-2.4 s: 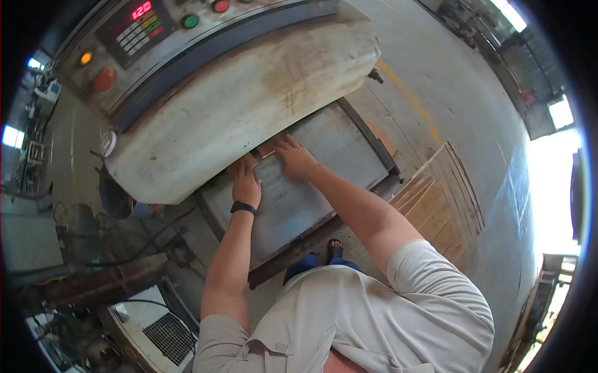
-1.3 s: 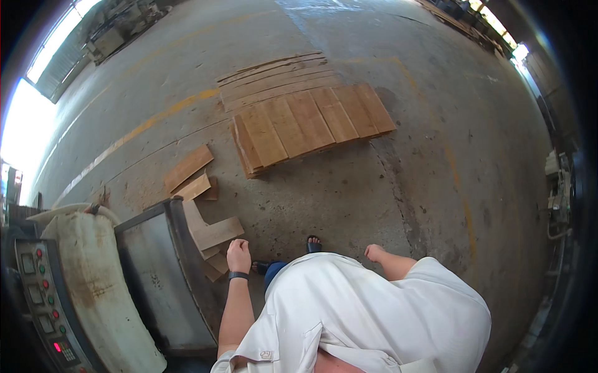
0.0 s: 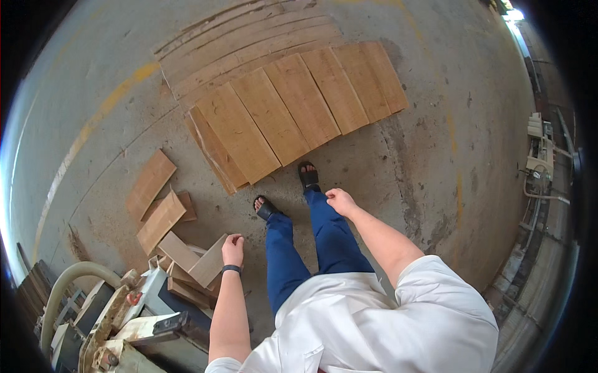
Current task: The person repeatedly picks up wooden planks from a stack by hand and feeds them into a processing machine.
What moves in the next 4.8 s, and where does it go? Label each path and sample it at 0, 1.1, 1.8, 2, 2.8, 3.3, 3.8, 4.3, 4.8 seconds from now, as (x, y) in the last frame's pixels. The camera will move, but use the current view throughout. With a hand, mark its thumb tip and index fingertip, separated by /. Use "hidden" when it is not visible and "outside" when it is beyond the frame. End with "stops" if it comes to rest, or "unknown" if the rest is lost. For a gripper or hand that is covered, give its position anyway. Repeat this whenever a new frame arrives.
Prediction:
light brown wooden plank: (238, 133) (236, 133) (230, 122) (226, 135) (229, 263) outside outside outside outside
light brown wooden plank: (270, 116) (270, 117) (277, 92) (281, 103) (307, 162) (234, 252) (230, 334) (213, 345) (211, 351)
left hand: (242, 238)/(241, 235) (247, 180)/(233, 182) (235, 156)/(234, 153) (231, 161)/(232, 159) (244, 287)/(242, 274) outside/(280, 367) outside (274, 366)/(269, 362) (281, 358)/(264, 367)
right hand: (329, 202)/(329, 195) (307, 156)/(310, 156) (318, 126)/(317, 118) (327, 135)/(328, 123) (348, 172)/(343, 165) (340, 258)/(319, 249) (277, 339)/(266, 334) (248, 347)/(243, 341) (250, 349)/(226, 349)

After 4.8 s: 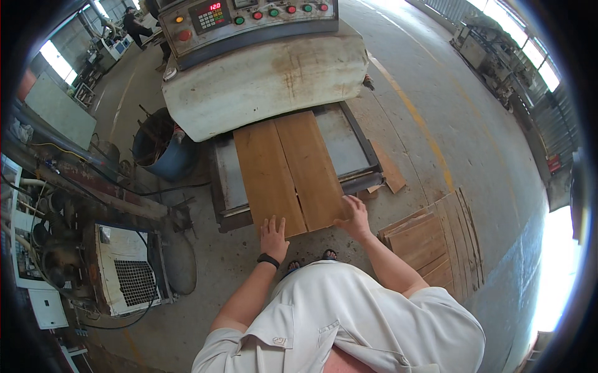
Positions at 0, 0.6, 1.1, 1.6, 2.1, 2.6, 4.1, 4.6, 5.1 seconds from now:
light brown wooden plank: (268, 179) (263, 166) (257, 151) (256, 146) (255, 139) (258, 137) hidden hidden hidden
light brown wooden plank: (310, 170) (303, 155) (297, 143) (295, 135) (295, 129) (295, 124) hidden hidden hidden
left hand: (287, 241)/(283, 218) (282, 217)/(277, 196) (270, 186)/(267, 167) (266, 170)/(264, 152) (265, 157)/(261, 140) (263, 176)/(259, 166) unknown
right hand: (338, 219)/(348, 197) (326, 198)/(319, 180) (315, 171)/(307, 155) (306, 155)/(302, 144) (285, 155)/(279, 146) (284, 142)/(277, 133) (339, 348)/(347, 348) (325, 354)/(330, 355) (336, 352)/(338, 354)

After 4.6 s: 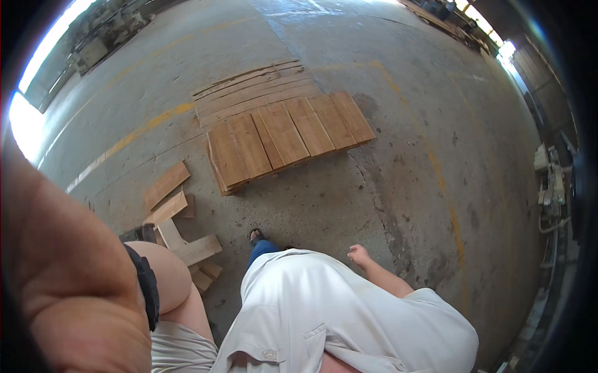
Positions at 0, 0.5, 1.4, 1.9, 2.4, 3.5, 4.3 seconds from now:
reddish brown wooden plank: (283, 133) (283, 133) (283, 133) (277, 129) (277, 134) (263, 119) (217, 174)
reddish brown wooden plank: (309, 126) (309, 126) (309, 126) (304, 127) (304, 129) (319, 119) (339, 170)
right hand: (348, 257)/(351, 250) (346, 247)/(349, 242) (345, 170)/(345, 169) (328, 152)/(333, 149) (324, 153)/(333, 148) (347, 139)/(348, 136) (373, 178)/(374, 178)

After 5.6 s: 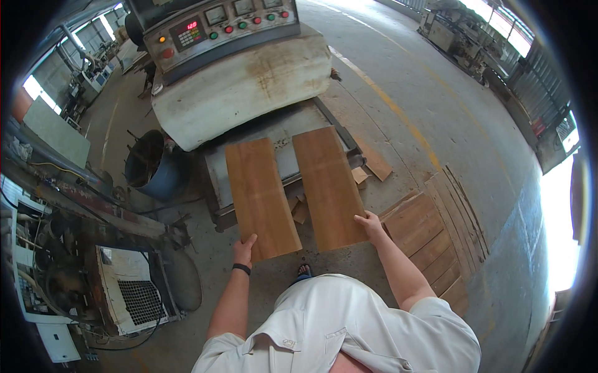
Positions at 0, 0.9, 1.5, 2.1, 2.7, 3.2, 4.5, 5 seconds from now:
reddish brown wooden plank: (261, 198) (255, 174) (236, 171) (247, 175) (255, 165) (247, 155) (236, 139) (236, 132)
reddish brown wooden plank: (330, 188) (300, 163) (321, 169) (298, 161) (300, 155) (287, 142) (272, 126) (272, 119)
left hand: (255, 235)/(250, 236) (286, 231)/(279, 210) (257, 243)/(241, 223) (261, 226)/(260, 221) (275, 223)/(267, 212) (262, 201)/(256, 186) (245, 163)/(241, 151) (242, 150)/(237, 141)
right hand: (355, 217)/(355, 214) (337, 195)/(336, 192) (360, 202)/(358, 199) (335, 190)/(335, 187) (336, 205)/(328, 186) (317, 170)/(309, 160) (294, 137)/(288, 130) (290, 138)/(289, 129)

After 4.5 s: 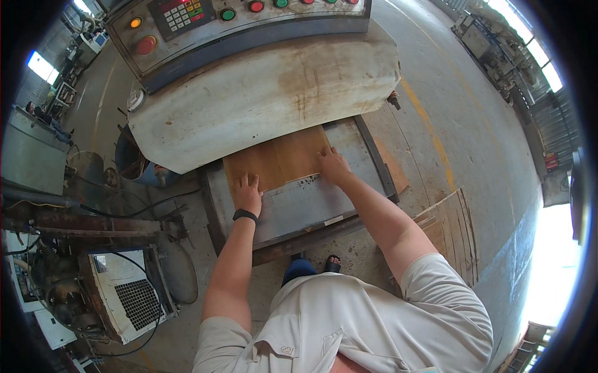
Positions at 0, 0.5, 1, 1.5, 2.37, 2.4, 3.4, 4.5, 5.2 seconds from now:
reddish brown wooden plank: (252, 171) (253, 158) (255, 158) hidden hidden hidden hidden hidden hidden
reddish brown wooden plank: (302, 156) (303, 145) (304, 141) (304, 141) hidden hidden hidden hidden hidden
reddish brown wooden plank: hidden hidden hidden (427, 334) (427, 334) (427, 334) (427, 334) (430, 336) (410, 371)
left hand: (260, 193)/(256, 176) (258, 174)/(252, 160) (322, 226)/(327, 212) (287, 263)/(289, 255) (384, 302)/(385, 297) (387, 303)/(386, 298) (407, 322)/(406, 314) (415, 328)/(414, 325) (425, 305)/(426, 302)
right hand: (325, 167)/(319, 154) (321, 168)/(319, 153) (373, 236)/(375, 229) (331, 353)/(335, 351) (362, 369)/(363, 368) (363, 370)/(364, 369) (413, 357)/(412, 356) (411, 350)/(409, 351) outside

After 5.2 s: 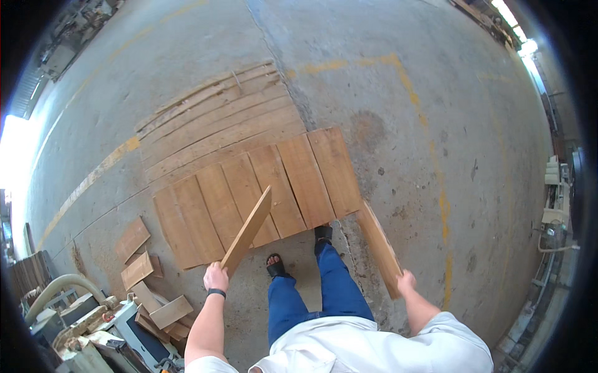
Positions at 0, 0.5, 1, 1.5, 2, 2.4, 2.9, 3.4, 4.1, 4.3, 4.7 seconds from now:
light brown wooden plank: (247, 233) (205, 316) (197, 353) outside outside outside outside outside outside stops
reddish brown wooden plank: (379, 247) (375, 303) (325, 265) (219, 314) (172, 363) (163, 363) (146, 369) (140, 372) (133, 368) stops
left hand: (225, 269)/(221, 268) (202, 342)/(198, 342) outside outside outside outside outside outside outside outside outside
right hand: (396, 278)/(404, 272) (399, 314)/(405, 311) (365, 282)/(372, 276) (265, 332)/(271, 326) outside/(191, 368) (168, 368)/(173, 363) (153, 372)/(140, 363) (156, 372)/outside (140, 371)/(134, 370) (139, 371)/(134, 372) (132, 370)/(129, 371)

